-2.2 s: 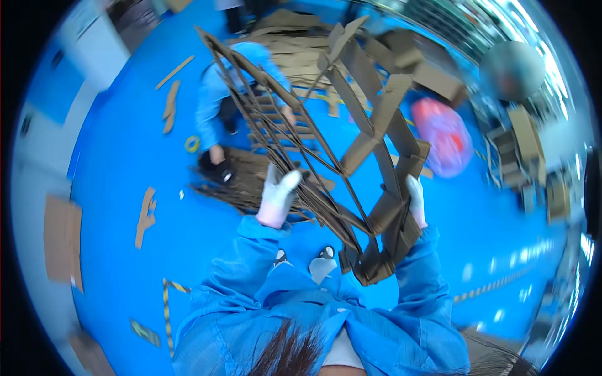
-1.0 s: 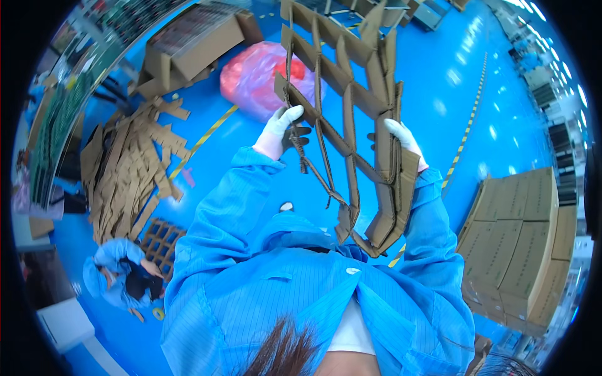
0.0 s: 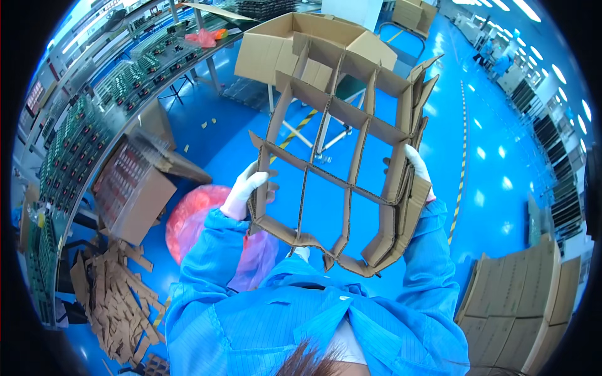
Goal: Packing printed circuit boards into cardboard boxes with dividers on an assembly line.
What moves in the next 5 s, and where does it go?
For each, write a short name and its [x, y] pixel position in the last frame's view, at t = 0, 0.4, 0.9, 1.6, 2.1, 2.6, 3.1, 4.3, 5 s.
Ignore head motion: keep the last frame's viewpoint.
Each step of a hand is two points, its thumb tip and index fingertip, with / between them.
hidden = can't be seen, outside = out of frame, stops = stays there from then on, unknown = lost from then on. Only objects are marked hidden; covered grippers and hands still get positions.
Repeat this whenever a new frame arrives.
cardboard divider grid: [340, 150] [315, 56] [305, 18] [316, 23] [318, 26] [316, 35] [315, 26] [317, 36] [319, 54]
left hand: [265, 173]/[268, 161] [263, 52]/[267, 61] [275, 6]/[273, 19] [282, 15]/[283, 26] [278, 17]/[277, 30] [279, 22]/[275, 35] [278, 13]/[275, 21] [300, 21]/[299, 21] [321, 34]/[321, 33]
right hand: [409, 146]/[398, 146] [373, 46]/[365, 57] [344, 8]/[341, 17] [357, 26]/[357, 32] [363, 35]/[366, 44] [355, 40]/[359, 51] [362, 38]/[367, 47] [358, 50]/[364, 58] [344, 44]/[345, 42]

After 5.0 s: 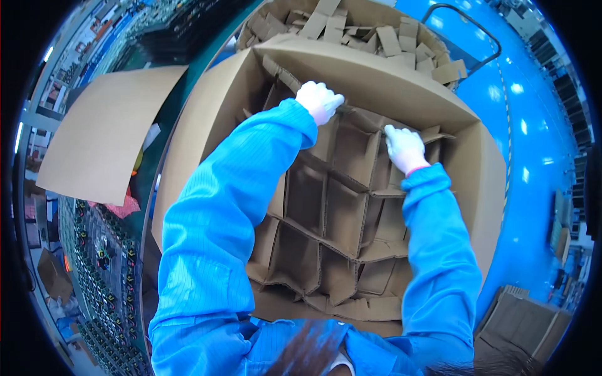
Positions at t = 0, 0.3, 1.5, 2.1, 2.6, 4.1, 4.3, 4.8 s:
cardboard divider grid: [339, 193] [335, 193] [333, 189] [332, 184] [332, 185] [314, 191] [311, 188] [312, 195]
left hand: [327, 108]/[326, 101] [330, 110]/[330, 104] [311, 127]/[305, 128] [319, 133]/[315, 132] [303, 124]/[299, 120] [278, 112]/[277, 111] [262, 97]/[264, 93] [266, 155]/[260, 155]
right hand: [390, 139]/[389, 126] [352, 123]/[353, 104] [314, 92]/[317, 86] [305, 86]/[308, 81] [308, 92]/[316, 89] [290, 97]/[285, 87] [296, 96]/[291, 84] [271, 140]/[267, 128]

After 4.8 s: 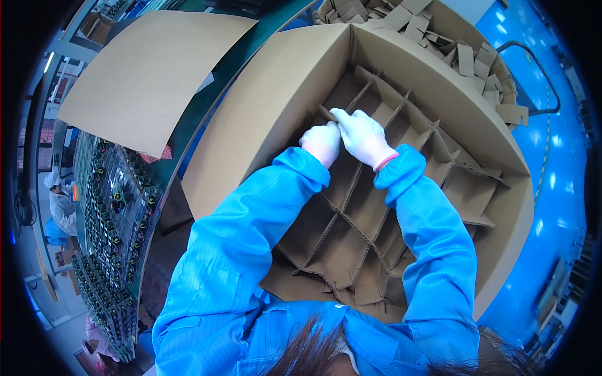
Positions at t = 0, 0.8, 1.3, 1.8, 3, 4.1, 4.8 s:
cardboard divider grid: [367, 193] [390, 203] [397, 214] [397, 202] [400, 200] [394, 199] [388, 196]
left hand: [330, 138]/[323, 135] [406, 157]/[413, 133] [473, 165]/[477, 155] [468, 157]/[468, 149] [468, 152]/[476, 143] [461, 154]/[469, 149] [463, 155]/[463, 149]
right hand: [344, 126]/[341, 111] [496, 154]/[496, 147] [436, 211]/[442, 217] [444, 201]/[447, 200] [451, 211]/[453, 212] [447, 202]/[450, 204] [446, 196]/[450, 196]

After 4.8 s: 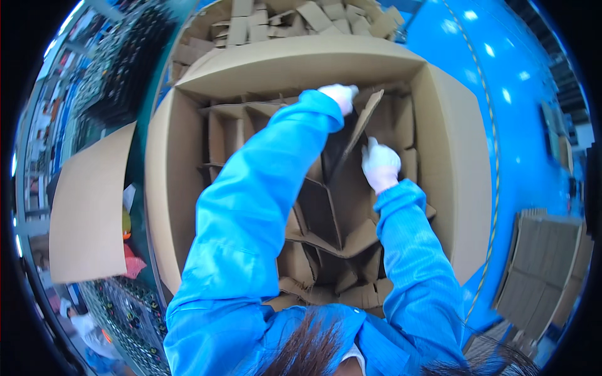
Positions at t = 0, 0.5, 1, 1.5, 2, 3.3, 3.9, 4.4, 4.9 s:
cardboard divider grid: [312, 188] [318, 199] [317, 195] [317, 199] [316, 201] [316, 199] [314, 195] [318, 193] [319, 191]
left hand: [354, 104]/[355, 98] [377, 122]/[364, 110] [359, 156]/[355, 136] [363, 168]/[367, 155] [363, 155]/[361, 149] [361, 155]/[353, 152] [382, 155]/[379, 147] [383, 158]/[378, 154] [380, 156]/[375, 147]
right hand: [366, 150]/[373, 147] [374, 152]/[380, 143] [390, 159]/[400, 152] [374, 179]/[380, 179] [368, 180]/[373, 176] [403, 175]/[405, 175] [401, 174]/[405, 177] [404, 173]/[407, 175] [429, 180]/[427, 174]

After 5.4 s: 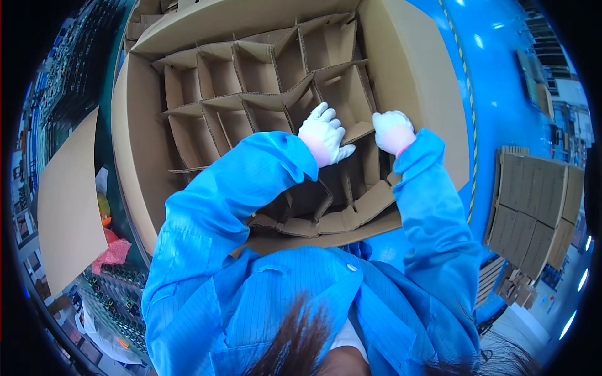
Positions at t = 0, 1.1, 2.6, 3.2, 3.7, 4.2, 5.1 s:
cardboard divider grid: [277, 122] [273, 127] [276, 136] [268, 121] [263, 114] [270, 119] [273, 135]
left hand: [346, 145]/[338, 131] [351, 138]/[343, 130] [338, 184]/[338, 178] [384, 173]/[381, 154] [368, 169]/[372, 158] [369, 183]/[364, 168] [368, 171]/[370, 165]
right hand: [384, 127]/[382, 119] [378, 152]/[385, 154] [382, 194]/[378, 184] [397, 170]/[400, 169] [402, 178]/[403, 177] [387, 181]/[388, 177] [396, 175]/[396, 171]

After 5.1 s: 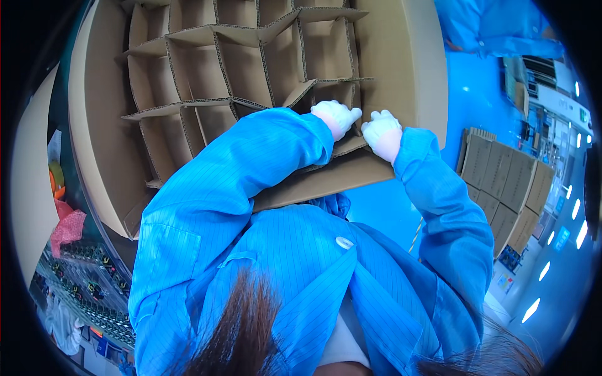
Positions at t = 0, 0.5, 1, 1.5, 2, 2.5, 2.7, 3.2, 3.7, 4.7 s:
cardboard divider grid: [245, 75] [245, 76] [243, 75] [249, 74] [237, 73] [237, 73] [245, 72] [322, 75] [326, 90] [227, 63]
left hand: [344, 123]/[347, 116] [345, 122]/[348, 116] [350, 119]/[353, 111] [329, 157]/[321, 143] [320, 146]/[321, 123] [245, 94]/[240, 63] [211, 95]/[208, 76] [346, 133]/[343, 110] [341, 178]/[344, 157] [215, 172]/[220, 144]
right hand: [373, 131]/[372, 127] [369, 129]/[370, 125] [369, 131]/[368, 123] [367, 141]/[366, 125] [347, 134]/[365, 112] [284, 67]/[296, 53] [248, 89]/[256, 74] [182, 105]/[189, 97] [212, 125]/[214, 118] [243, 98]/[243, 76]

